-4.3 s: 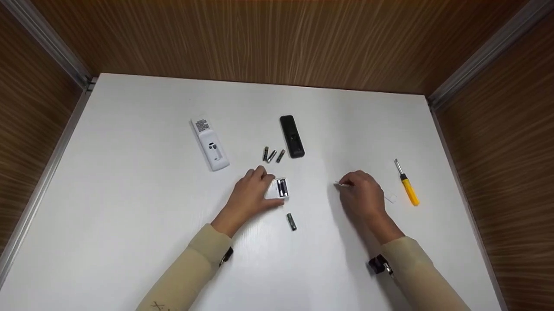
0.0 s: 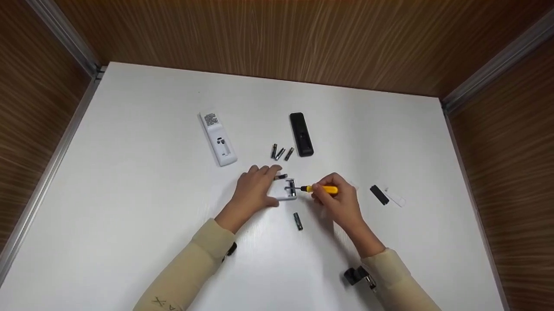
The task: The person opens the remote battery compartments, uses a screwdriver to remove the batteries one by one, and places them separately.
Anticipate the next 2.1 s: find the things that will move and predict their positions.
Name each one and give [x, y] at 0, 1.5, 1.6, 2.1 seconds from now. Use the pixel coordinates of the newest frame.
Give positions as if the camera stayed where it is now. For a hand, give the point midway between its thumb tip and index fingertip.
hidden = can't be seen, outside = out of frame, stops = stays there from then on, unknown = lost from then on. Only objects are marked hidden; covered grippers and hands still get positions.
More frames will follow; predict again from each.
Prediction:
dark battery: [280, 177] [275, 162] stops

